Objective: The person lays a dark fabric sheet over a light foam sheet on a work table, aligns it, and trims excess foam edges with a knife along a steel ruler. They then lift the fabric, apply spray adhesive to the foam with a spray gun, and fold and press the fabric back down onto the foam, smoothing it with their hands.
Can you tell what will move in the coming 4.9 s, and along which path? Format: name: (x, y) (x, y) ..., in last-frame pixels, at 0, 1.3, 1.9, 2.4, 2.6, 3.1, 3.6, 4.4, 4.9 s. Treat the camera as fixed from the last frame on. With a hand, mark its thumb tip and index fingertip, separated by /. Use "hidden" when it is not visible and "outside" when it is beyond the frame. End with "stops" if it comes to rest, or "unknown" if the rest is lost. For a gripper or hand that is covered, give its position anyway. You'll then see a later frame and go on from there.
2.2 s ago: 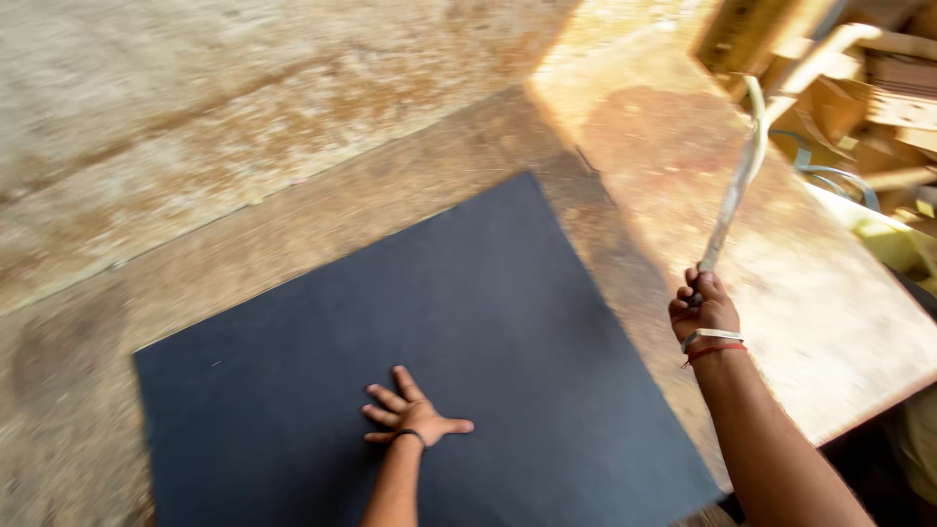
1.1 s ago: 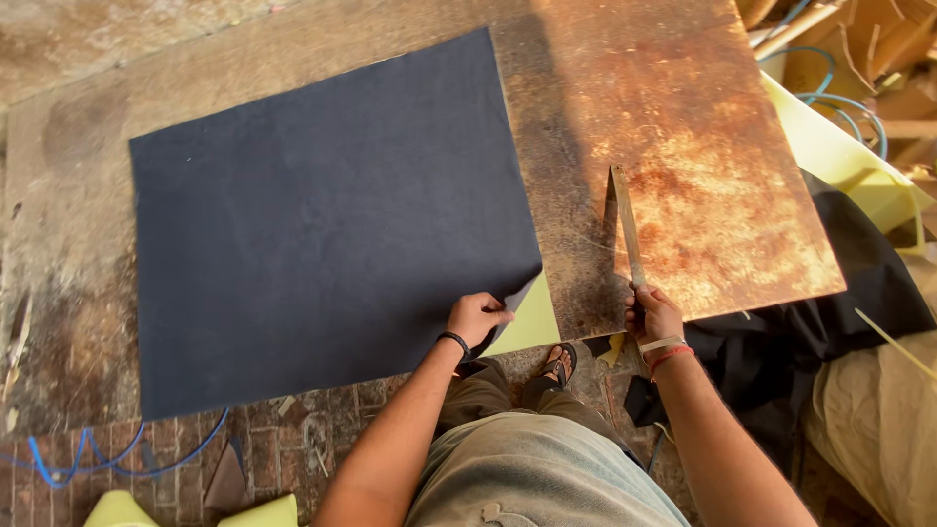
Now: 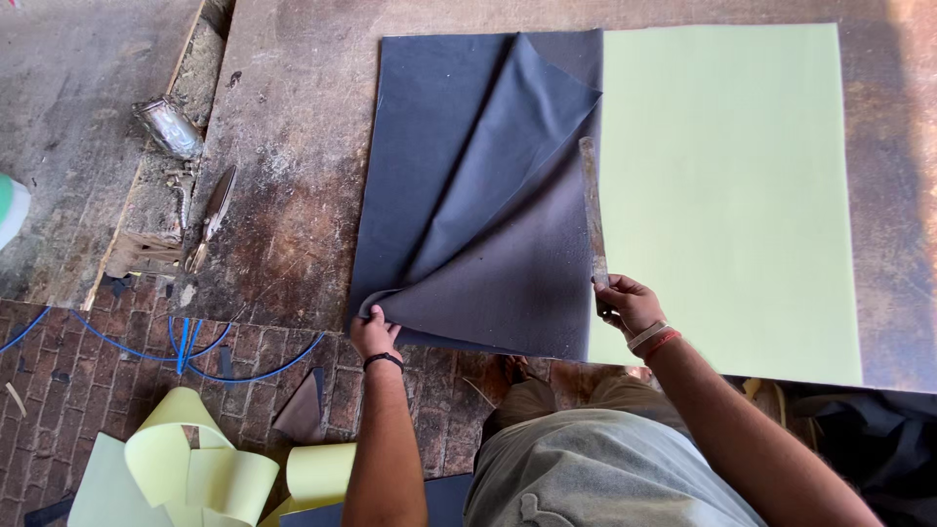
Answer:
steel ruler blade: (593, 214) (485, 205) stops
metal adhesive spray gun: (174, 149) (174, 149) (201, 146) (126, 122) (205, 130) (685, 129) (756, 70) outside outside
blue air hose: (184, 346) (184, 346) (184, 346) (152, 293) (154, 295) (553, 339) (579, 322) (644, 300) (634, 389)
left hand: (371, 302)/(372, 299) (214, 234)/(213, 234) (236, 182)/(234, 192) (186, 183)/(187, 181) (250, 205)/(241, 179) (434, 338)/(426, 343) (489, 342)/(478, 352) (542, 316)/(532, 329) (552, 334)/(540, 342)
right hand: (599, 286)/(599, 286) (326, 237)/(328, 238) (290, 225)/(296, 225) (210, 222)/(240, 195) (240, 217)/(295, 179) (638, 179)/(649, 175) (696, 127)/(698, 132) (922, 105)/(926, 109) (920, 283)/(926, 286)

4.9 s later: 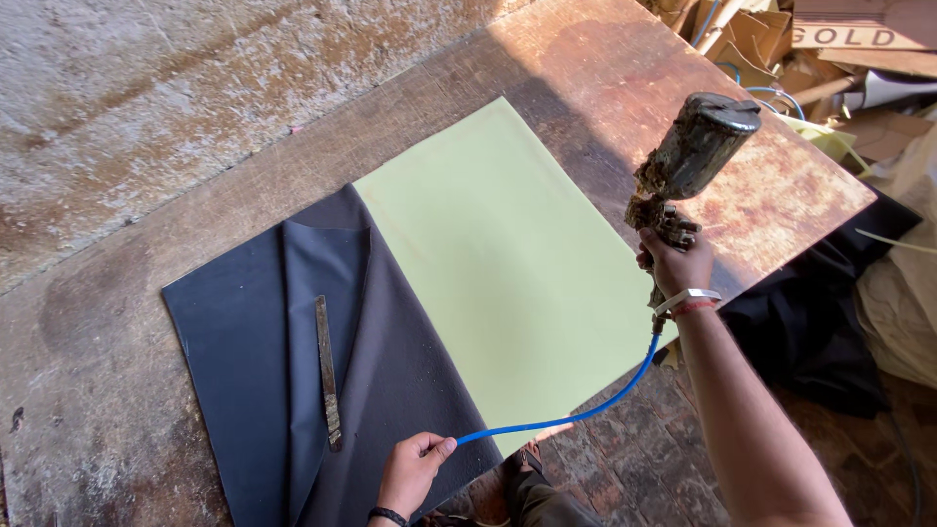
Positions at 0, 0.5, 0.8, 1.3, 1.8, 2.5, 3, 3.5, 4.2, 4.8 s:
metal adhesive spray gun: (681, 179) (800, 376) (659, 424) (581, 272) (586, 297) (674, 308) (672, 185) (755, 317) (627, 222) (644, 294)
blue air hose: (571, 419) outside outside (522, 493) outside outside (583, 427) outside (585, 467) outside
left hand: (453, 439)/(450, 453) (473, 487)/(469, 488) (451, 506)/(447, 499) (391, 480)/(387, 479) (439, 479)/(430, 474) (492, 458)/(481, 452) (457, 429)/(451, 431) (504, 459)/(494, 452) (458, 467)/(449, 459) outside/(426, 513)
right hand: (644, 229)/(650, 227) (739, 406)/(750, 392) (642, 477)/(648, 455) (557, 330)/(571, 297) (581, 359)/(588, 326) (665, 364)/(672, 335) (635, 246)/(642, 229) (713, 365)/(721, 340) (611, 284)/(615, 272) (628, 346)/(639, 323)

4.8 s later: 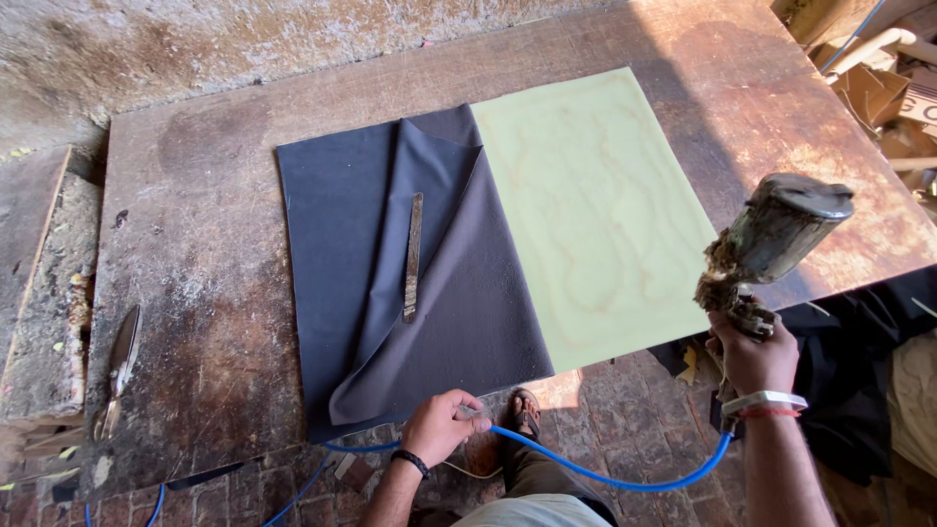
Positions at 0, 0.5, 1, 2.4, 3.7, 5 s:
steel ruler blade: (413, 256) (413, 256) (413, 256) (413, 256) (417, 252) (304, 298)
metal adhesive spray gun: (758, 261) (532, 318) (169, 298) (74, 313) stops
blue air hose: (622, 485) (440, 511) (242, 509) (72, 470) stops
left hand: (488, 424)/(477, 410) (302, 499)/(295, 485) outside (167, 506)/(178, 495) (425, 318)/(413, 320) (400, 366)/(394, 341)
right hand: (716, 311)/(731, 295) (531, 337)/(533, 325) (209, 334)/(223, 319) (313, 299)/(280, 302) (474, 353)/(473, 342) (449, 344)/(453, 342)

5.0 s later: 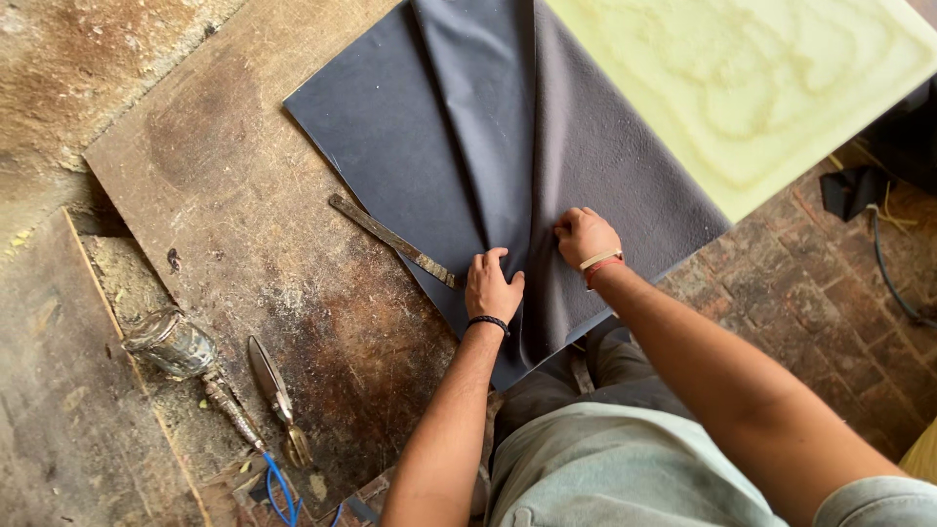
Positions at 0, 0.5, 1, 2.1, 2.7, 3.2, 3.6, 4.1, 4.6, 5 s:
dark fabric sheet: (505, 168) (500, 182) (498, 181) (607, 145) (607, 102) (633, 102) (609, 125) (598, 121) (610, 86) (598, 101)
left hand: (520, 273)/(501, 250) (507, 265)/(497, 239) (491, 214)/(496, 213) (642, 218)/(621, 176) (794, 96)/(758, 92) (851, 52)/(843, 40) (714, 145)/(693, 111) (730, 13)/outside outside (592, 50)/(563, 23)
right hand: (561, 229)/(563, 224) (805, 313)/(790, 322) (617, 300)/(628, 269) outside (914, 72)/(935, 61) (854, 133)/(856, 115) (797, 85)/(816, 37) (803, 77)/(832, 25) (735, 86)/(727, 49) outside

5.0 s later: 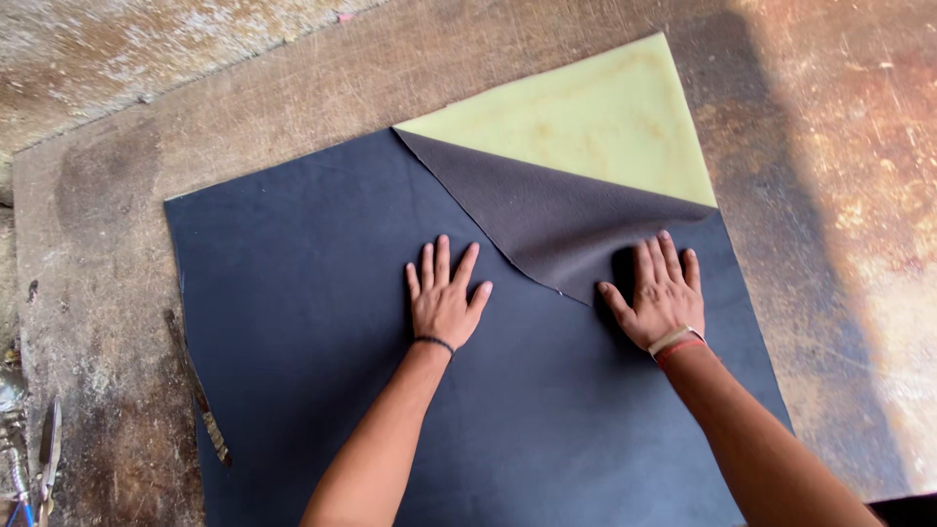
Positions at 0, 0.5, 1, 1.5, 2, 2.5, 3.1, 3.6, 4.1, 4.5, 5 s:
dark fabric sheet: (468, 344) (455, 302) (442, 264) (451, 259) (450, 293) stops
steel ruler blade: (198, 388) (198, 388) (198, 388) (198, 388) (198, 388) (198, 388) (198, 388) (198, 388) (198, 388) (198, 388) (171, 366)
left hand: (491, 286)/(475, 245) (534, 154)/(535, 106) (550, 113)/(552, 78) (542, 115)/(541, 80) (587, 148)/(555, 109) (738, 267)/(706, 209) (532, 379)/(484, 351) (584, 482)/(567, 434) (455, 436)/(408, 411) (400, 440)/(358, 421) (276, 398)/(272, 400)
right hand: (603, 286)/(636, 241) (541, 287)/(529, 239) (512, 202)/(520, 155) (561, 128)/(585, 72) (584, 84)/(620, 20) (590, 88)/(628, 33) (623, 282)/(672, 223) (689, 442)/(739, 396) (568, 431)/(566, 367) (448, 391)/(428, 333) (429, 393)/(421, 335)

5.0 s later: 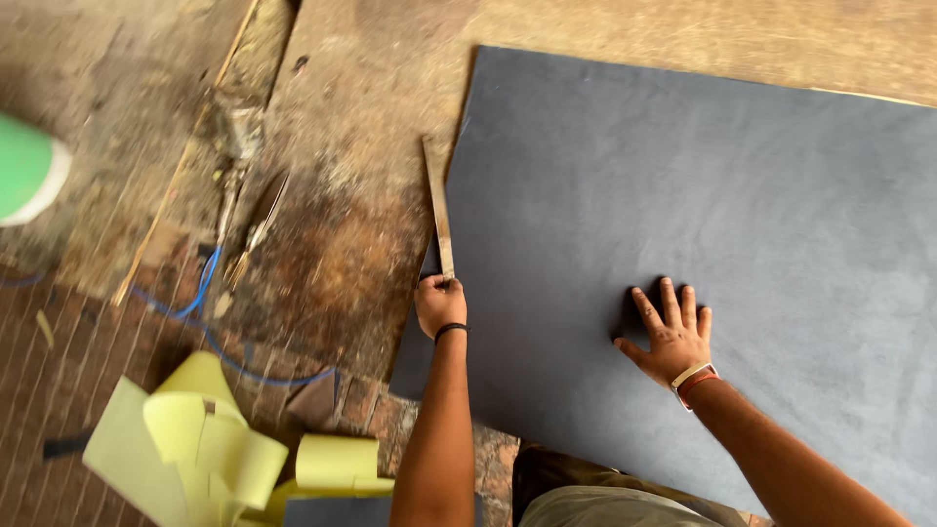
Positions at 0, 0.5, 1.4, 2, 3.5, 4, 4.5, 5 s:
steel ruler blade: (438, 208) (714, 179) (853, 94) (898, 110) outside outside outside outside
left hand: (457, 279)/(448, 279) (694, 294)/(692, 281) (800, 170)/(798, 125) (793, 174)/(798, 127) (787, 175)/(792, 130) (785, 180)/(774, 137) (829, 377)/(811, 310) (802, 410)/(810, 348)
right hand: (619, 344)/(635, 290) (699, 282)/(694, 277) (914, 104)/(904, 103) outside outside outside outside outside

